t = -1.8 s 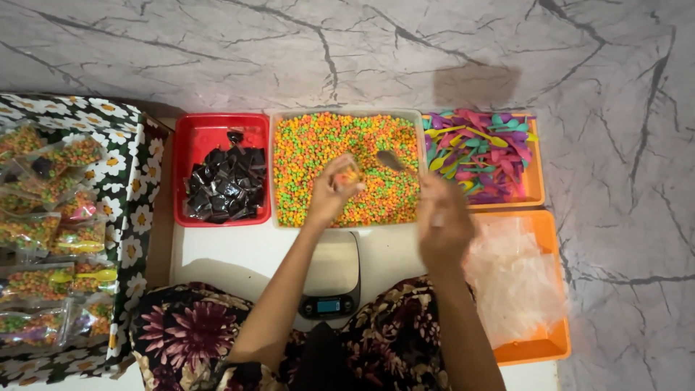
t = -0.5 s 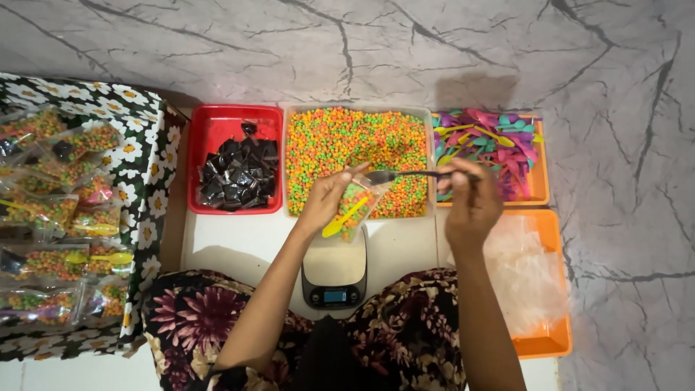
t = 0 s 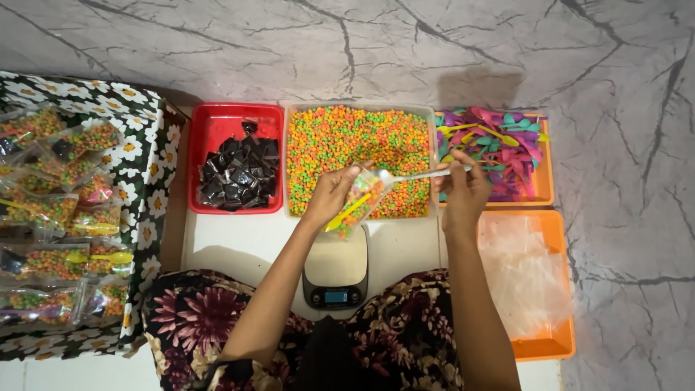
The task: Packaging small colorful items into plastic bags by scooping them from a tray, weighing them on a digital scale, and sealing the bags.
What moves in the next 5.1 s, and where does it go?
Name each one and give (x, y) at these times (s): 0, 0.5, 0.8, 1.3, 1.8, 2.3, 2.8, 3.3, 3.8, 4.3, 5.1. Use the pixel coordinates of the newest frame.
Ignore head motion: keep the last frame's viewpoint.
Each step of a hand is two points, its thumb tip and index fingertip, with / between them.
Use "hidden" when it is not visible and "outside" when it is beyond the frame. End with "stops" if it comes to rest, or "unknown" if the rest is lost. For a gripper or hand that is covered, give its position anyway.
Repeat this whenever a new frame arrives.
clear bag with colorful cereal and yellow spoon: (357, 202) (354, 196) (357, 209) (348, 241) (342, 245) (332, 251) (332, 251) (334, 244) (311, 246) (246, 217) (213, 204)
left hand: (358, 169)/(372, 180) (343, 171)/(359, 172) (341, 184)/(356, 178) (328, 219)/(329, 196) (273, 266)/(274, 253) (290, 275)/(290, 256) (296, 278)/(291, 260) (288, 266)/(291, 266) (279, 255)/(278, 252) (207, 213)/(204, 207) (223, 198)/(221, 195)
right hand: (456, 164)/(454, 153) (433, 184)/(453, 172) (386, 199)/(391, 175) (390, 234)/(384, 228) (377, 248)/(378, 242) (378, 251)/(378, 237) (385, 250)/(386, 237) (362, 250)/(370, 240) (345, 247)/(346, 244) (295, 224)/(295, 220) (265, 214)/(261, 209)

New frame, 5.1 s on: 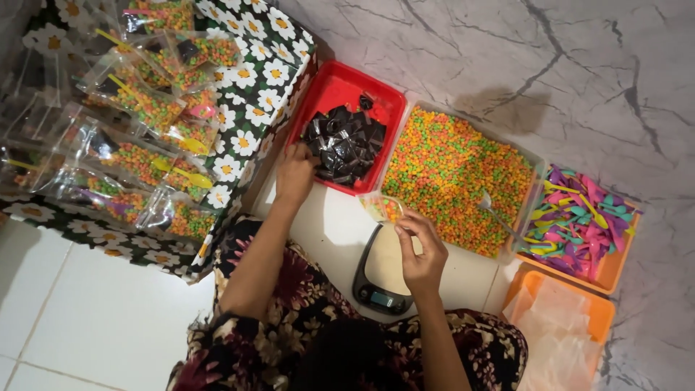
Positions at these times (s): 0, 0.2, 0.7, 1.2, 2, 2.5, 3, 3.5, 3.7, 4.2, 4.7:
clear bag with colorful cereal and yellow spoon: (383, 207) (386, 208) (386, 211) (385, 211) (414, 254) (480, 351) outside outside outside outside outside
small dark sauce sachet: hidden hidden hidden hidden (417, 247) (482, 348) (492, 372) (465, 359) (463, 363) (460, 369) (473, 366)
left hand: (314, 170)/(314, 166) (317, 168)/(312, 163) (312, 166)/(313, 162) (319, 172)/(313, 165) (410, 239)/(415, 230) (478, 337)/(486, 330) (483, 379)/(481, 372) (455, 359)/(456, 342) (460, 366)/(461, 333) (454, 367)/(468, 330) (462, 370)/(475, 342)
right hand: (399, 225)/(397, 219) (401, 225)/(400, 219) (401, 228)/(400, 222) (401, 228)/(399, 222) (408, 258)/(411, 255) (458, 337)/(460, 339) (498, 380)/(494, 387) (481, 376)/(474, 383) (481, 377)/(472, 383) (479, 382)/(470, 387) (485, 388)/(494, 379)

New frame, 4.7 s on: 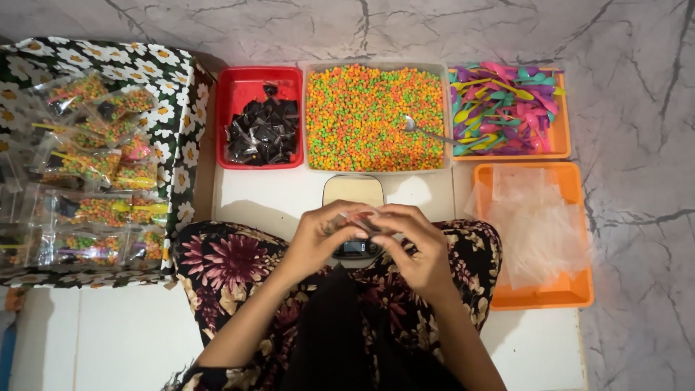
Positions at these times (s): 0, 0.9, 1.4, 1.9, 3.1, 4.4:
clear bag with colorful cereal and yellow spoon: (362, 224) (365, 233) (363, 245) (372, 260) (375, 250) (18, 252)
left hand: (367, 234)/(369, 208) (377, 240)/(381, 212) (369, 238)/(373, 225) (383, 257)/(379, 242) (376, 248)/(379, 226) (66, 239)/(43, 235)
right hand: (375, 232)/(372, 218) (379, 242)/(371, 229) (378, 245)/(366, 232) (383, 254)/(397, 234) (392, 250)/(415, 228) (410, 210)/(412, 204)

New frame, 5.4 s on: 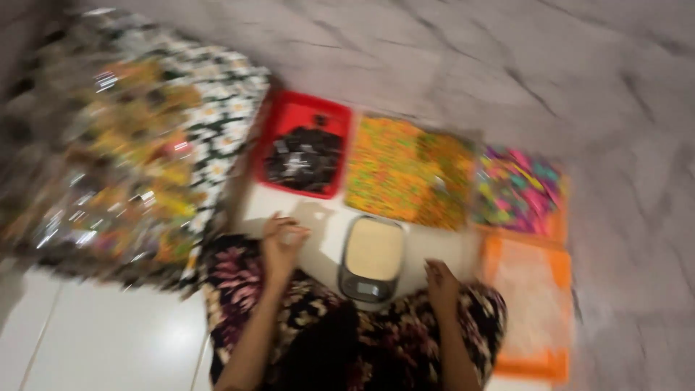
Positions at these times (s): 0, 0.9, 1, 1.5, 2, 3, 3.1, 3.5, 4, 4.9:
clear plastic bag: hidden hidden hidden (569, 277) (604, 314) (594, 324) (564, 319) (537, 312) (508, 314) (464, 304)
left hand: (310, 232)/(306, 231) (349, 266)/(341, 269) (348, 269)/(340, 269) (356, 274)/(354, 276) (477, 310)/(471, 300) (505, 305)/(489, 296) (534, 293)/(512, 285) (527, 306)/(526, 271) (490, 313)/(489, 290) (447, 318)/(458, 295)
right hand: (427, 268)/(428, 262) (530, 269)/(550, 258) (513, 255)/(545, 250) (555, 270)/(555, 265) (605, 327)/(615, 326) (597, 327)/(598, 337) (580, 334)/(577, 339) (544, 356)/(545, 354) (531, 315)/(555, 312) (484, 309)/(491, 307)

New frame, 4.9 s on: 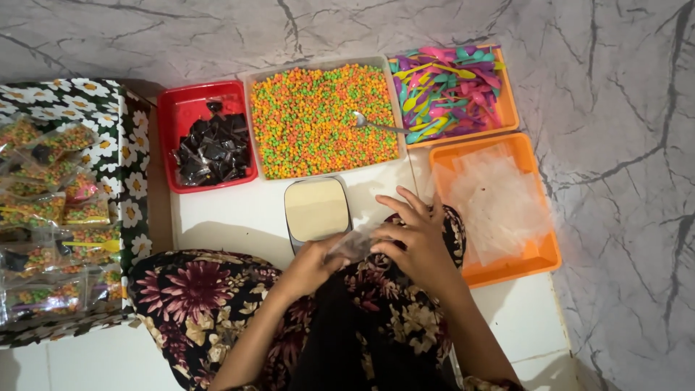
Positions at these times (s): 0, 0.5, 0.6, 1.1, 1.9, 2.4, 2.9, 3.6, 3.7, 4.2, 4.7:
clear plastic bag: (356, 245) (357, 256) (355, 249) (362, 240) (383, 170) (387, 170) (381, 184) (374, 191) (372, 195) (339, 231) (298, 226)
teal plastic spoon: hidden hidden hidden hidden hidden (415, 131) (425, 132) (452, 149) (436, 166) (337, 231) (304, 231)
left hand: (350, 264)/(358, 237) (370, 297)/(381, 234) (368, 277)/(379, 232) (376, 263)/(377, 227) (402, 184)/(390, 157) (406, 187)/(396, 155) (401, 199)/(391, 165) (393, 209)/(383, 172) (389, 214)/(381, 177) (357, 250)/(358, 223) (316, 239)/(311, 211)
right hand: (367, 245)/(376, 239) (362, 259)/(363, 260) (366, 257)/(369, 257) (369, 251)/(360, 230) (430, 135)/(429, 125) (436, 135)/(438, 134) (444, 140)/(445, 133) (473, 163)/(474, 157) (467, 179)/(466, 173) (341, 228)/(343, 236) (355, 190)/(348, 185)

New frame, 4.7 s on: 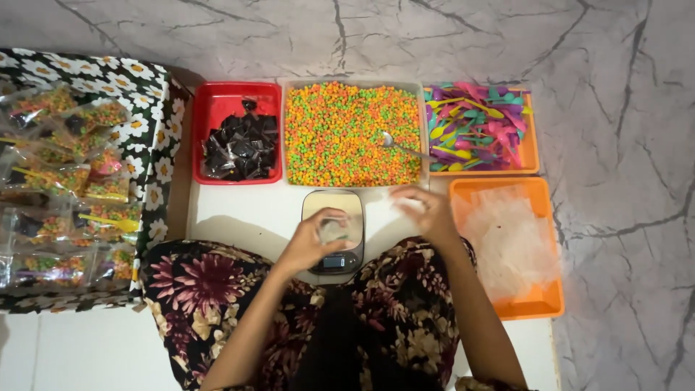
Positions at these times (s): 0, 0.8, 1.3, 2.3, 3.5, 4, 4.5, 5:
metal spoon: (407, 149) (414, 147) (382, 149) (405, 128) (356, 112) (397, 147) (400, 130) (360, 116)
clear plastic bag: (333, 230) (288, 216) (304, 190) (337, 145) (352, 131) (304, 142) (335, 141) (353, 128)
teal plastic spoon: (339, 236) (286, 219) (305, 194) (337, 147) hidden hidden hidden hidden
left hand: (350, 246)/(347, 217) (307, 221)/(294, 203) (324, 199)/(309, 171) (350, 154)/(336, 118) (363, 143)/(351, 111) (327, 147)/(304, 122) (346, 154)/(334, 122) (362, 135)/(350, 106)
right hand: (397, 204)/(391, 198) (433, 150)/(436, 145) (386, 139)/(383, 134) (427, 121)/(427, 105) (366, 123)/(352, 100) (410, 153)/(413, 143) (430, 123)/(434, 112) (372, 131)/(361, 107)

